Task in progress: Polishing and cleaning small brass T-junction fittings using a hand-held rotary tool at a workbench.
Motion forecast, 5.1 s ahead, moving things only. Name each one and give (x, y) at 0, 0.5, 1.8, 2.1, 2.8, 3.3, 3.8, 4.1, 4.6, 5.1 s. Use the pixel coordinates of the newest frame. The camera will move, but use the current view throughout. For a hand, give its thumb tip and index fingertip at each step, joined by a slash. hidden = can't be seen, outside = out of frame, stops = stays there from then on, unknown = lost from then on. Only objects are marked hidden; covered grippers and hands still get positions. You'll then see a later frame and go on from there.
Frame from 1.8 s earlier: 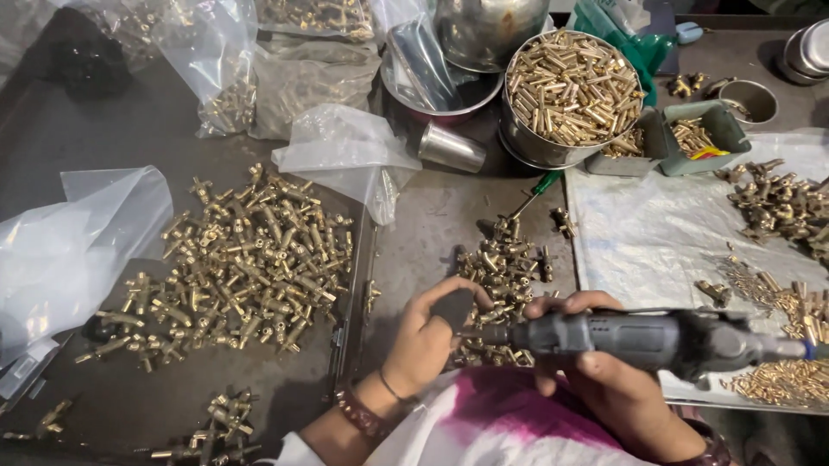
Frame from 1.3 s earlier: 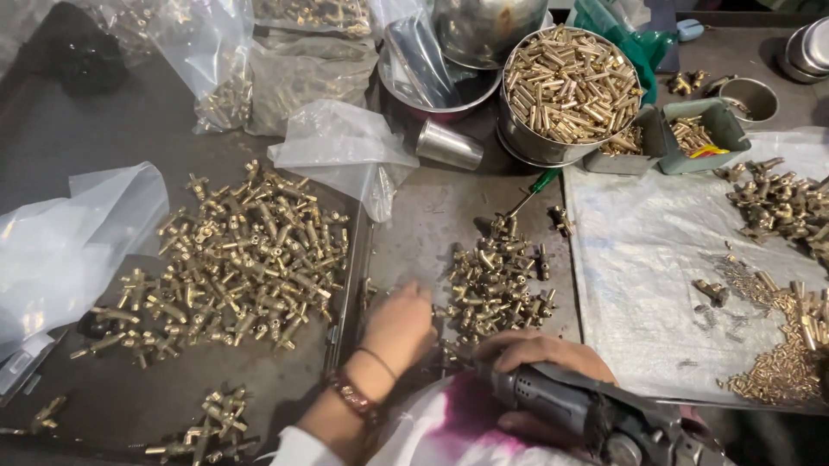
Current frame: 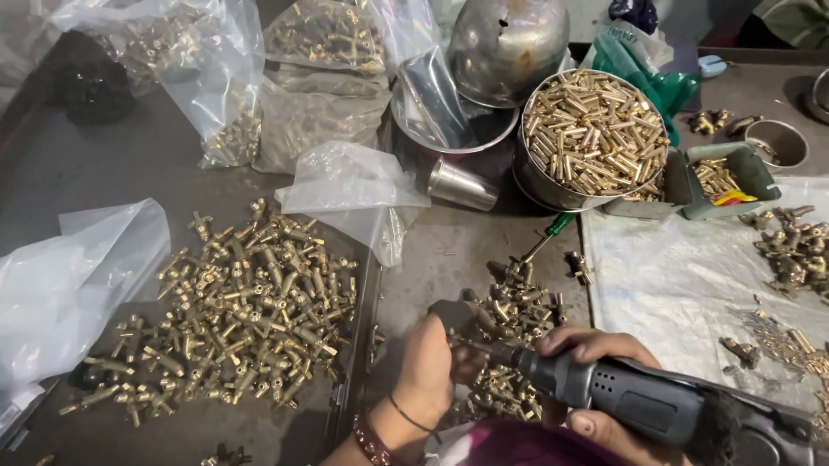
grey hand-held rotary tool: (641, 401) (663, 428) outside outside (643, 404) (667, 454) (667, 416) (663, 424) outside outside
brass T-junction fitting: hidden hidden hidden hidden (480, 336) (476, 359) (476, 368) (476, 365) hidden hidden
left hand: (459, 306)/(484, 326) (459, 305)/(493, 337) (445, 323)/(466, 293) (468, 320)/(485, 305) (475, 309)/(499, 326) (469, 308)/(500, 338) (459, 340)/(487, 325) (460, 336)/(484, 333) (446, 311)/(470, 285) (445, 332)/(451, 324)
right hand: (574, 419)/(578, 359) (608, 450)/(602, 378) outside/(519, 451) outside/(524, 424) (575, 413)/(583, 357) (595, 463)/(600, 395) (615, 422)/(600, 366) (598, 437)/(593, 373) outside/(506, 442) outside/(524, 437)

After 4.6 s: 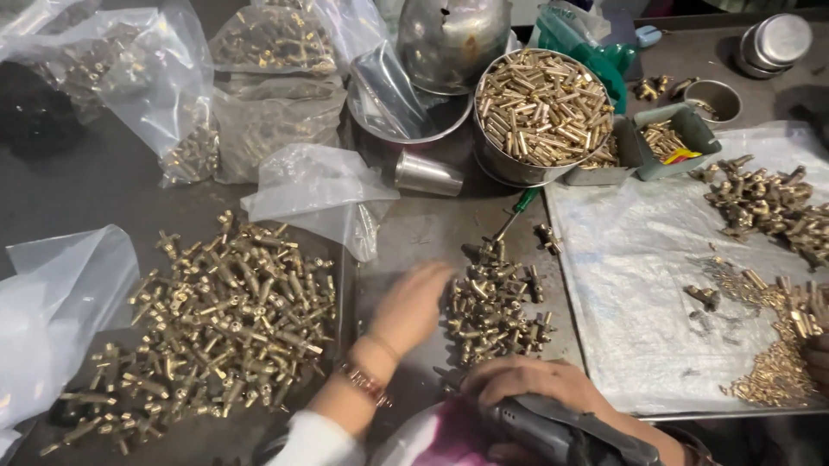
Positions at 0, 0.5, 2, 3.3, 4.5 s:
grey hand-held rotary tool: (563, 435) (578, 421) (607, 353) (566, 426) (616, 309)
left hand: (420, 294)/(440, 265) (424, 317)/(428, 309) (423, 307)/(447, 330) (265, 316)/(262, 284) (452, 256)/(467, 253)
right hand: (490, 452)/(489, 403) (503, 445)/(504, 395) (573, 367)/(551, 324) (495, 440)/(497, 390) (548, 324)/(559, 277)

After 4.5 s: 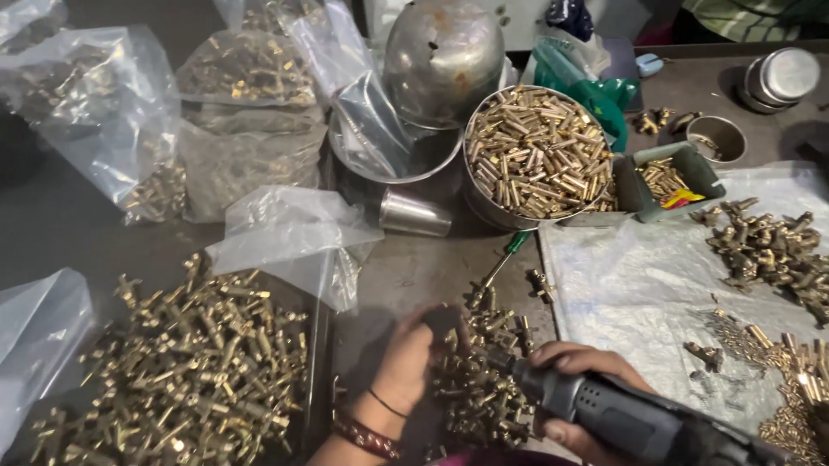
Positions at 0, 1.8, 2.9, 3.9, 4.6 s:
grey hand-held rotary tool: (624, 417) outside outside outside outside
brass T-junction fitting: hidden hidden (427, 358) (453, 441) (442, 456)
left hand: (443, 318)/(459, 314) (352, 392)/(348, 386) (428, 378)/(436, 351) (454, 393)/(481, 419) (459, 415)/(486, 453)
right hand: (546, 423)/(559, 370) outside outside outside outside

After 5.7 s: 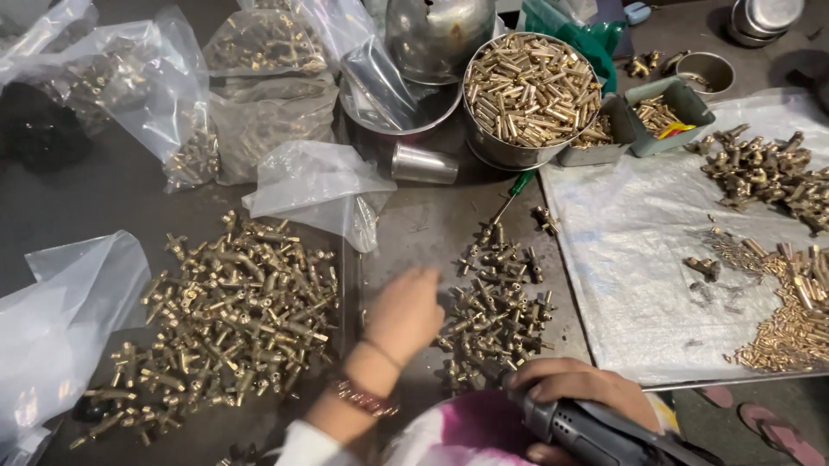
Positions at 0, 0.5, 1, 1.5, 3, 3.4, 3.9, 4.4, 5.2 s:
grey hand-held rotary tool: (598, 438) (630, 404) (638, 399) (658, 391) (648, 430) (641, 442) (618, 394) (600, 385) (604, 438)
brass T-junction fitting: hidden hidden (430, 289) (473, 330) hidden hidden hidden hidden hidden
brass T-junction fitting: hidden hidden (438, 340) (438, 340) (438, 340) (434, 332) (430, 324) (431, 336) (445, 350)
left hand: (424, 303)/(427, 284) (415, 301)/(424, 276) (420, 309)/(432, 278) (467, 292)/(488, 321) (412, 311)/(419, 313) (444, 346)/(438, 326) (431, 295)/(435, 300) (429, 293)/(451, 318) (441, 314)/(465, 314)
right hand: (531, 448)/(542, 392) (555, 418)/(565, 364) (571, 412)/(578, 358) (590, 413)/(593, 343) (569, 445)/(587, 390) (565, 457)/(574, 401) (547, 410)/(549, 357) (538, 413)/(534, 352) (528, 455)/(536, 400)

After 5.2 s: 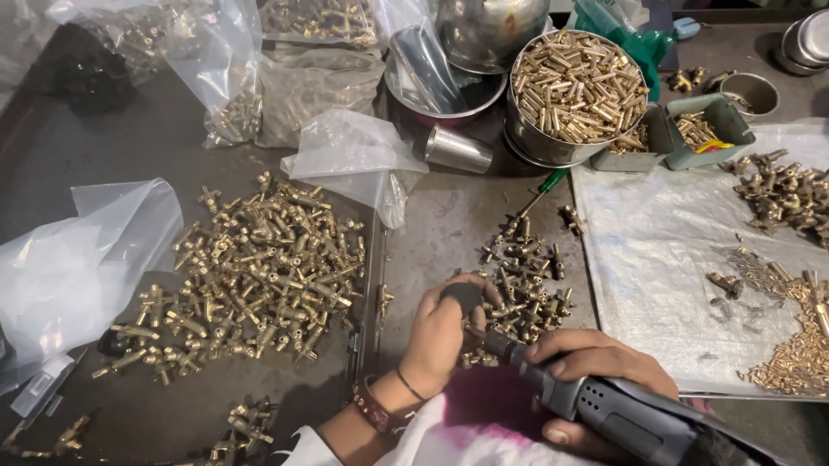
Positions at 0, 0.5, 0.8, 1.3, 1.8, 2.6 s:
grey hand-held rotary tool: (624, 416) (640, 390) (636, 387) (574, 425) (576, 418) (638, 412)
brass T-junction fitting: (468, 324) (455, 319) (456, 324) (458, 330) (452, 329) hidden
left hand: (465, 290)/(490, 292) (457, 275)/(486, 302) (458, 286)/(484, 296) (469, 300)/(492, 311) (460, 298)/(488, 306) (445, 294)/(444, 275)
right hand: (545, 426)/(560, 373) (572, 406)/(574, 345) (566, 409)/(568, 348) (558, 446)/(521, 415) (547, 427)/(529, 404) (569, 422)/(588, 372)

